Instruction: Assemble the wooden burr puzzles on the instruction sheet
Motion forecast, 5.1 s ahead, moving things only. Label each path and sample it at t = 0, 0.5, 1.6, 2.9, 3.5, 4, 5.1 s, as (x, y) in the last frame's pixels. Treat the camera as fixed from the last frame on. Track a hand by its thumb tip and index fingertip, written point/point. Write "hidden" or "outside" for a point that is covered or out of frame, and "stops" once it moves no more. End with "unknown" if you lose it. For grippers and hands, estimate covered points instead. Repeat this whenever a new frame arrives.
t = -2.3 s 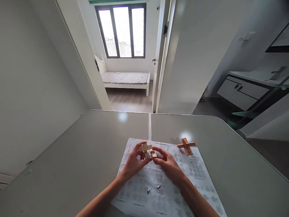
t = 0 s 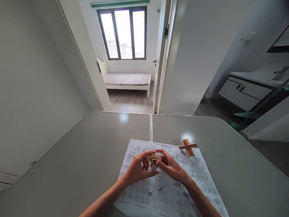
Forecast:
small light wooden burr puzzle: (154, 161) (152, 159) (169, 143) (171, 138) stops
left hand: (158, 172)/(157, 154) (157, 173)/(156, 154) (153, 159)/(152, 153) (153, 157)/(153, 159) stops
right hand: (156, 161)/(153, 154) (156, 159)/(157, 165) (168, 145)/(167, 151) (160, 151)/(161, 156) stops

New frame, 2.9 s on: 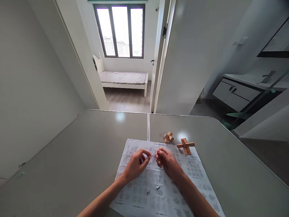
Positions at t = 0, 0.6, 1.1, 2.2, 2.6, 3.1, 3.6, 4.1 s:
right hand: (158, 150)/(159, 155) (158, 150)/(159, 155) (158, 150)/(159, 155) (158, 150)/(159, 156) (157, 150)/(159, 155) (158, 150)/(159, 155) (164, 146)/(164, 152) (185, 140)/(179, 143)

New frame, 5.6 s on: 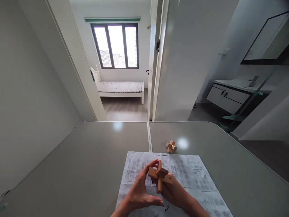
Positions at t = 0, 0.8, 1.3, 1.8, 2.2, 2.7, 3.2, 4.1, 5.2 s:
brown wooden plank with side notch: (159, 177) (154, 172) (155, 172) (156, 172) (156, 173) (156, 173) (155, 173) (143, 160) (140, 159)
brown wooden plank with central slot: (162, 177) (155, 171) (156, 170) (154, 172) (155, 173) (155, 173) (154, 173) (161, 164) (155, 168)
brown wooden plank with cross-shaped notch: (162, 173) (155, 169) (154, 169) (156, 169) (157, 169) (157, 170) (158, 169) (163, 165) (158, 168)
left hand: (165, 209)/(158, 162) (161, 189)/(154, 159) (162, 188)/(153, 161) (162, 189)/(156, 162) (162, 189)/(156, 162) (161, 191)/(156, 165) (161, 189)/(155, 165) (151, 167)/(142, 153) (155, 180)/(154, 167)
right hand: (156, 181)/(156, 190) (162, 165)/(163, 176) (160, 164)/(164, 176) (158, 166)/(160, 176) (158, 167)/(158, 176) (158, 167)/(156, 173) (159, 165)/(158, 172) (167, 157)/(164, 163) (163, 162)/(161, 167)

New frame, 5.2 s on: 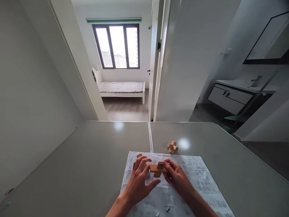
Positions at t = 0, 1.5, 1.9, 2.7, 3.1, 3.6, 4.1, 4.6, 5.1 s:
brown wooden plank with central slot: (157, 168) (156, 175) (156, 175) (152, 174) (151, 174) (153, 175) (153, 176) (153, 177) (151, 178)
brown wooden plank with cross-shaped notch: (159, 169) (160, 174) (160, 174) (155, 177) (154, 176) (155, 178) (156, 181) (157, 183) hidden
left hand: (156, 180)/(156, 167) (159, 178)/(161, 176) (158, 178)/(161, 176) (159, 180)/(158, 179) (158, 179)/(158, 176) (156, 176)/(160, 166) (156, 175)/(161, 167) (154, 176)/(160, 169) (152, 178)/(159, 170)
right hand: (164, 162)/(162, 167) (162, 168)/(158, 176) (163, 168)/(158, 174) (158, 177)/(153, 174) (157, 177)/(151, 173) (156, 175)/(151, 175) (155, 174)/(152, 176) (155, 175)/(151, 177) (155, 176)/(150, 178)

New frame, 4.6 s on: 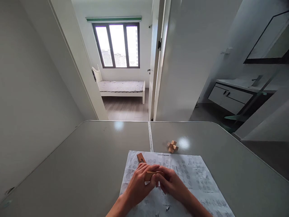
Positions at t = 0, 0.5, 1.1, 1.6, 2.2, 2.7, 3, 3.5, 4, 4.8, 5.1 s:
brown wooden plank with side notch: (141, 159) (141, 159) (141, 159) (141, 159) (141, 159) (144, 163) (145, 166) (145, 168) (145, 169) (135, 161) (135, 161)
brown wooden plank with central slot: (153, 176) (150, 177) (153, 178) (154, 162) (153, 162) (151, 162) (151, 162) (151, 165) (149, 166) (140, 158) (140, 158)
brown wooden plank with cross-shaped notch: (157, 182) hidden hidden (141, 164) (133, 160) hidden hidden hidden hidden (130, 164) (130, 164)
left hand: (154, 175)/(160, 168) (152, 177)/(159, 169) (159, 183)/(161, 187) (143, 162)/(143, 156) (134, 161)/(135, 150) (143, 165)/(145, 157) (145, 167)/(147, 158) (150, 173)/(149, 159) (150, 171)/(150, 159) (155, 178)/(164, 166) (155, 179)/(164, 167)
right hand: (155, 174)/(151, 176) (155, 175)/(149, 177) (159, 175)/(154, 182) (161, 164)/(155, 160) (157, 171)/(151, 167) (157, 173)/(150, 168) (157, 172)/(150, 167) (157, 173)/(150, 166) (157, 174)/(150, 166) (158, 173)/(154, 174) (158, 172)/(156, 176)

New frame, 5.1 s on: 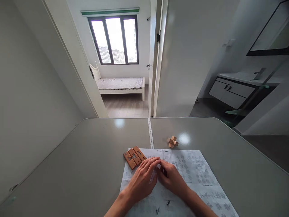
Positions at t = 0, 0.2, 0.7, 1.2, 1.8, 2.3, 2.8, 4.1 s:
right hand: (158, 167)/(156, 171) (158, 168)/(156, 171) (157, 168)/(154, 170) (157, 168)/(154, 170) (157, 169)/(155, 171) (158, 167)/(154, 167) (168, 155)/(169, 143) (171, 153)/(172, 143)

